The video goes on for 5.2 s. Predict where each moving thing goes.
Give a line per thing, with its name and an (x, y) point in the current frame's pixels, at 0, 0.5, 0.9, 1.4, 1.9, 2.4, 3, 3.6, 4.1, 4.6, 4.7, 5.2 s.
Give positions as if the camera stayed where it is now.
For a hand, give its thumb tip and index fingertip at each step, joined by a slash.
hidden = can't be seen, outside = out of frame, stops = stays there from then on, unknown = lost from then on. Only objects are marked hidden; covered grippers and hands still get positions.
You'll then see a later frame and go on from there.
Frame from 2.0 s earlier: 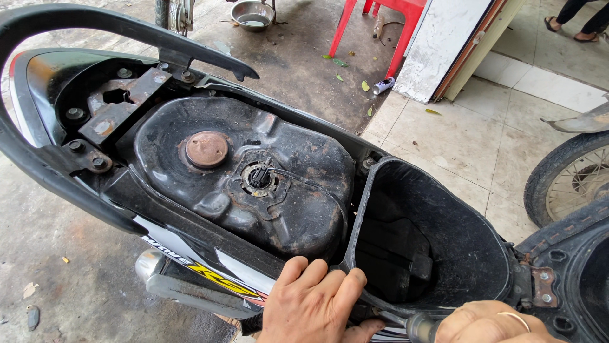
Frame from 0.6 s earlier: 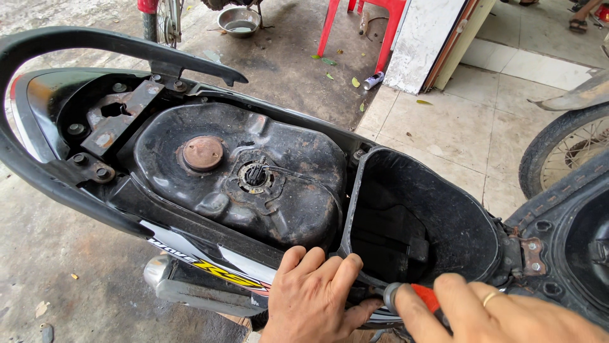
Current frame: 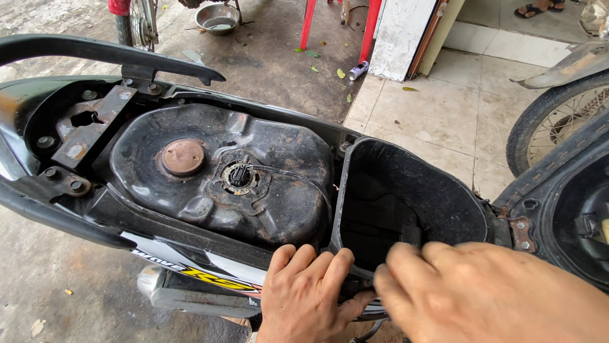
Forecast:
screwdriver with red and gray handle: (396, 286) (397, 283) (398, 281) (403, 290) (407, 286) (411, 287) (410, 290) (405, 276) (425, 275) (400, 292) (401, 293) (407, 291)
left hand: (377, 293)/(347, 262) (371, 283)/(366, 285) (381, 284)/(394, 272) (390, 291)/(394, 280) (388, 285)/(391, 285) (382, 280)/(390, 280) (389, 285)/(392, 282) (396, 288)/(394, 272) (385, 280)/(384, 276) (386, 289)/(390, 280) stops
right hand: (404, 315)/(401, 279) (396, 315)/(397, 283) (407, 313)/(425, 283) (413, 311)/(430, 287) (407, 308)/(416, 270) (406, 315)/(432, 283) (408, 324)/(425, 288) (409, 308)/(414, 276) (405, 296)/(426, 287) (430, 314)/(424, 294) (412, 329)/(430, 291) (432, 336)/(430, 292)

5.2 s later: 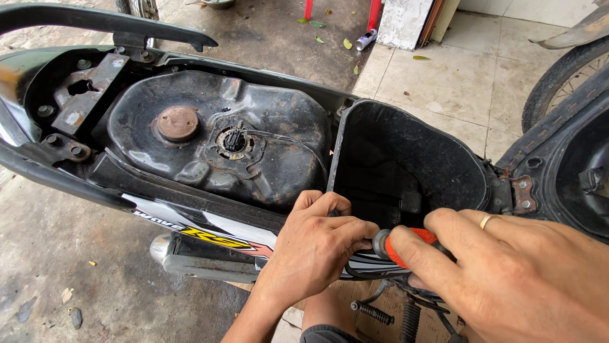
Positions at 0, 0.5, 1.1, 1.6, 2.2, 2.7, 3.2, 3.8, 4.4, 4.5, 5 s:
screwdriver with red and gray handle: (388, 244) (382, 246) (384, 242) (388, 233) (390, 244) (387, 243) (388, 237) (389, 230) (383, 239) (389, 229) (394, 227)
left hand: (371, 243)/(375, 237) (376, 248)/(380, 237) (374, 244)/(377, 236) (365, 238)/(359, 249) (377, 244)/(376, 244) (372, 243)/(374, 242) (382, 261)/(348, 211) (381, 255)/(353, 203) (378, 251)/(362, 212) (376, 250)/(363, 216) (410, 259)/(388, 231)
right hand: (411, 284)/(410, 243) (415, 276)/(415, 248) (406, 298)/(398, 236) (415, 277)/(389, 241) (413, 279)/(410, 243) (427, 269)/(405, 236) (412, 274)/(392, 249) (384, 260)/(439, 240) outside/(393, 255) (448, 270)/(421, 230) (388, 231)/(447, 213)

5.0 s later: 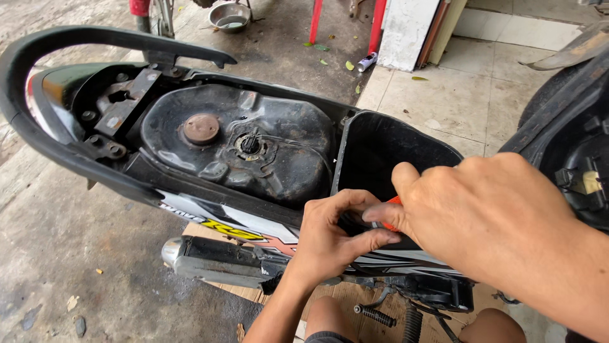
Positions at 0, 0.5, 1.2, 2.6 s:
left hand: (398, 242)/(380, 220) (390, 244)/(378, 214) (397, 245)/(377, 209) (371, 253)/(339, 215)
right hand: (380, 221)/(430, 204) (401, 237)/(387, 216) (366, 243)/(422, 223) (397, 245)/(399, 224)

